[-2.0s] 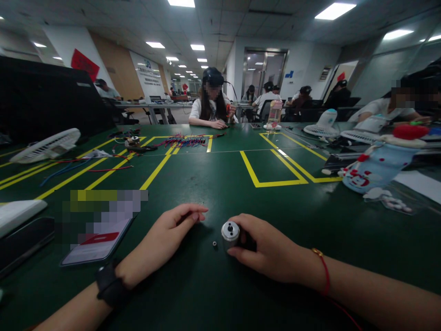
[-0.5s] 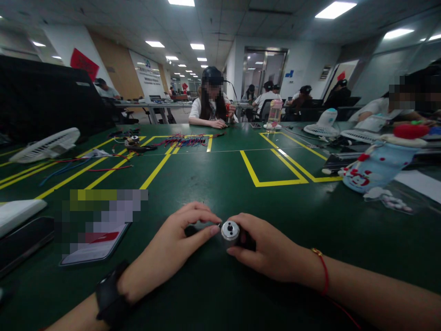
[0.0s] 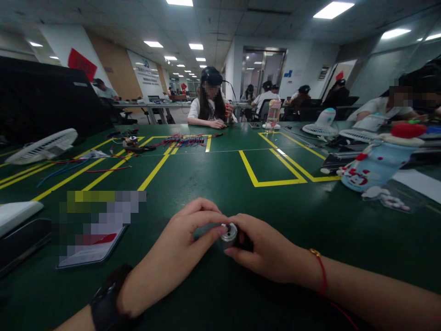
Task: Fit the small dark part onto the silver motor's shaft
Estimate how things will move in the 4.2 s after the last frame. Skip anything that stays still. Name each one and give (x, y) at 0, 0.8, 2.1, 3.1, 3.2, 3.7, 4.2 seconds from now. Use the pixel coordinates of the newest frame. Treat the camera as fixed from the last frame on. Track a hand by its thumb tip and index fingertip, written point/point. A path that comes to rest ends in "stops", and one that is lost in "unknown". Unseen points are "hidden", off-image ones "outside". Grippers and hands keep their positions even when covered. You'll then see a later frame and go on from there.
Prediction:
small dark metal gear: (227, 225) (227, 229) (228, 226) hidden hidden (211, 245) (211, 245)
left hand: (224, 227)/(235, 225) (197, 217)/(209, 222) (226, 226)/(233, 227) (212, 243)/(220, 244) (212, 242)/(221, 243) (192, 208)/(198, 206) (198, 221)/(204, 220)

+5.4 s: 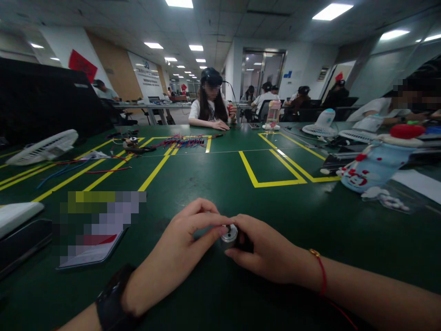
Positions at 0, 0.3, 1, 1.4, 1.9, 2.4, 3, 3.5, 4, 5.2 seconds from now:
small dark metal gear: (227, 226) (228, 228) (228, 229) (228, 229) (228, 229) (228, 229) (225, 223) (212, 239) hidden (212, 246)
left hand: (223, 227)/(237, 223) (220, 231)/(238, 224) (204, 222)/(218, 225) (194, 212)/(201, 210) (196, 213)/(203, 210) (218, 227)/(225, 226) (223, 224)/(229, 225) (213, 238)/(219, 240) (214, 244)/(221, 244) (196, 228)/(207, 227)

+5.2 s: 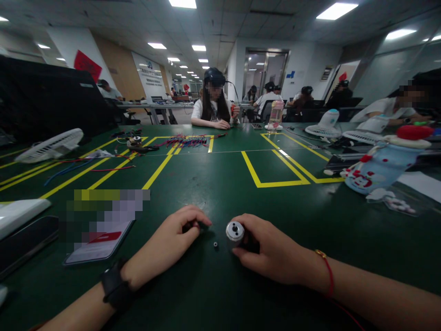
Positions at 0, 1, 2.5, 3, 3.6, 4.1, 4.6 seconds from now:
small dark metal gear: (216, 246) (233, 225) (232, 228) (232, 228) (233, 228) (220, 224) (217, 242)
left hand: (200, 227)/(211, 227) (223, 226)/(239, 220) (203, 212)/(211, 209) (203, 213)/(210, 210) (230, 227)/(238, 229) (216, 221)/(222, 226) (216, 238)/(221, 246)

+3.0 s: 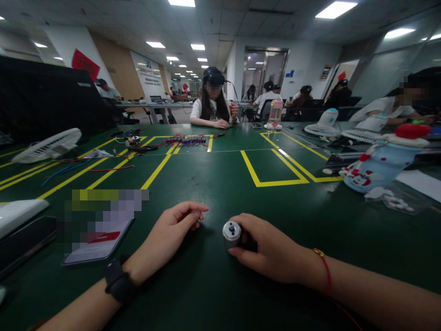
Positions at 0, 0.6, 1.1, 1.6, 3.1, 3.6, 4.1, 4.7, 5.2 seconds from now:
small dark metal gear: (232, 227) (232, 227) (219, 224) (216, 241) (214, 243) (220, 220) (232, 224) stops
left hand: (202, 212)/(209, 210) (229, 226)/(237, 229) (215, 220)/(221, 225) (215, 237)/(220, 245) (201, 244)/(211, 238) (218, 223)/(224, 221) (227, 226)/(241, 224) (217, 226)/(233, 227) (203, 212)/(209, 211)

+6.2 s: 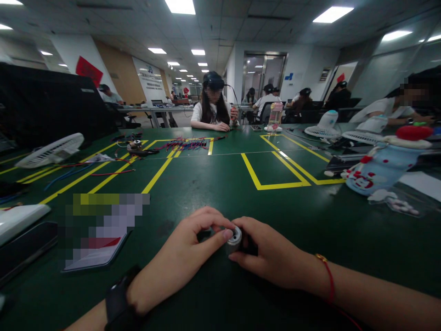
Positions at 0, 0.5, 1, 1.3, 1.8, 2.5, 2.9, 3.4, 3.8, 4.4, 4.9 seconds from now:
small dark metal gear: (234, 231) (223, 225) (218, 245) (217, 248) (217, 248) (217, 246) (229, 223) (232, 229) stops
left hand: (230, 230)/(236, 232) (220, 223)/(223, 227) (218, 244)/(221, 247) (213, 236)/(220, 233) (199, 221)/(212, 216) (213, 250)/(220, 246) (222, 225)/(232, 222) (227, 232)/(241, 227) (208, 219)/(215, 217) (204, 216)/(210, 213) (221, 225)/(229, 224)

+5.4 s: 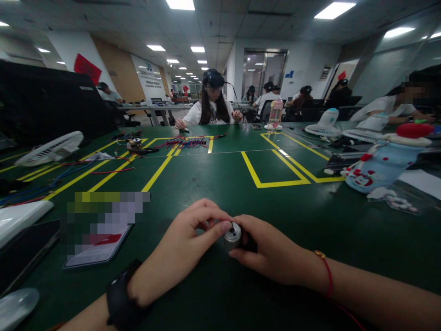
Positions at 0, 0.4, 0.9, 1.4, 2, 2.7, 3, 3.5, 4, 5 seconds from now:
small dark metal gear: (232, 222) (214, 233) (214, 243) (213, 244) (213, 244) (219, 238) (231, 224) (232, 229) stops
left hand: (227, 223)/(234, 226) (213, 231)/(219, 237) (214, 242)/(221, 242) (199, 212)/(207, 207) (193, 211)/(202, 210) (217, 239)/(220, 239) (226, 224)/(236, 218) (214, 219)/(225, 205) (202, 210)/(207, 208) (225, 226)/(234, 227)

